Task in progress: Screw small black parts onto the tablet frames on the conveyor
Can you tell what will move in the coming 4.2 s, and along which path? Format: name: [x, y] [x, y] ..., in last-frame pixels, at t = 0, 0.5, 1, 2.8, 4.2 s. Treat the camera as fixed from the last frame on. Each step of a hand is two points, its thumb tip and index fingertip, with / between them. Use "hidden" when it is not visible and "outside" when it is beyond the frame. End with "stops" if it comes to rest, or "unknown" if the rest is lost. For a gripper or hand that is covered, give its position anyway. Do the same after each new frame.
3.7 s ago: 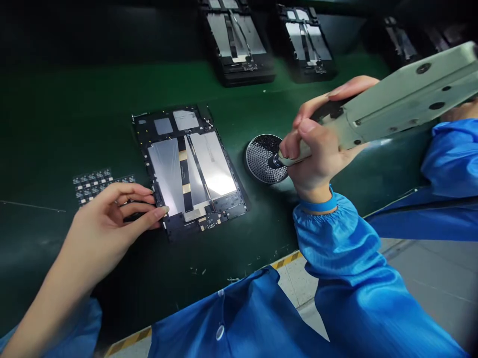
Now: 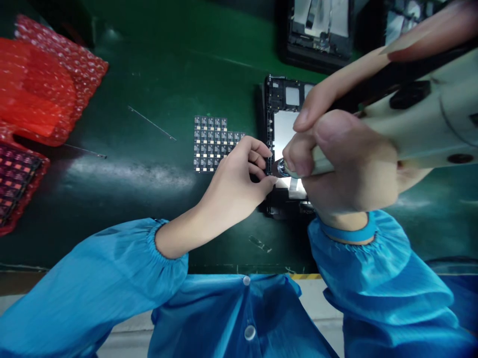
left hand: [270, 181]/[268, 161] [271, 181]/[269, 157] [275, 182]/[266, 157] [276, 180]/[277, 167] [277, 168]/[285, 174]

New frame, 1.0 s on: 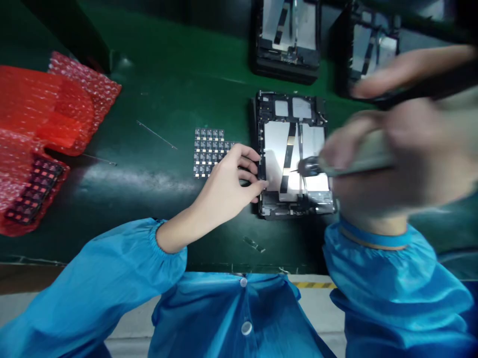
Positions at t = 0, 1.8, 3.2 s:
left hand: [267, 185]/[259, 163] [268, 184]/[269, 172] [268, 173]/[275, 178]

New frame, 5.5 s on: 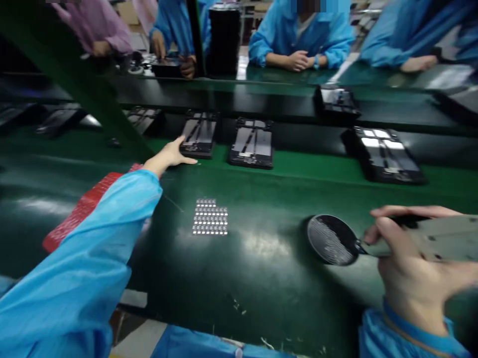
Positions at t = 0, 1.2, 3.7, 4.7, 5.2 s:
pale grey electric screwdriver: hidden outside hidden [265, 235] [261, 234]
black tablet frame with silver panel: [138, 123] [254, 153] [272, 224] stops
left hand: [197, 165]/[187, 140] [247, 168]/[248, 160] [248, 251]/[259, 251] [253, 252]/[243, 234] [253, 253]/[243, 234]

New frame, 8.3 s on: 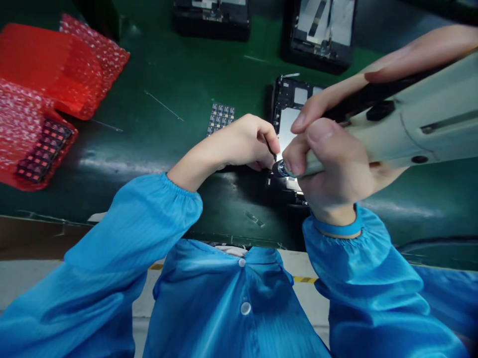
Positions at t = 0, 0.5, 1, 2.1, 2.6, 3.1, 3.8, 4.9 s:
pale grey electric screwdriver: [411, 124] [396, 132] hidden outside outside outside outside hidden
black tablet frame with silver panel: [212, 10] [212, 10] [212, 10] [212, 10] outside outside [298, 136] [298, 136]
right hand: [312, 121]/[344, 87] [300, 130]/[322, 92] [273, 144]/[336, 75] outside outside outside [460, 120]/outside unknown

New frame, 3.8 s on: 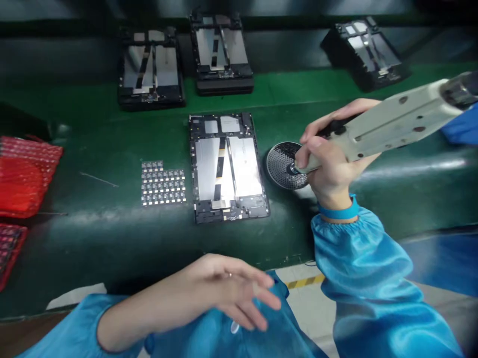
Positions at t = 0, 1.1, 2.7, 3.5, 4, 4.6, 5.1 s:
pale grey electric screwdriver: [388, 124] [228, 132] [176, 167] [176, 175] [163, 179] [163, 171] [159, 164]
left hand: [256, 265]/[263, 265] [172, 204]/[158, 172] [204, 194]/[204, 172] [207, 192]/[194, 172] [206, 196]/[192, 182] [205, 198]/[189, 184] [205, 199]/[191, 186]
right hand: [305, 142]/[335, 116] [180, 139]/[189, 94] [136, 175]/[157, 126] unknown

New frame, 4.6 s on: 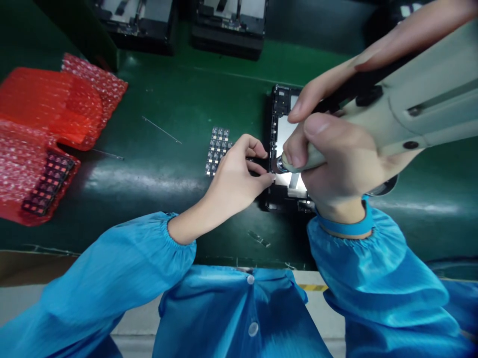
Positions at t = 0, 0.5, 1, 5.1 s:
left hand: [271, 178]/[261, 158] [272, 179]/[262, 160] [273, 179]/[264, 162] [274, 176]/[271, 156]
right hand: [316, 120]/[367, 67] [295, 110]/[340, 97] [278, 130]/[313, 82] unknown

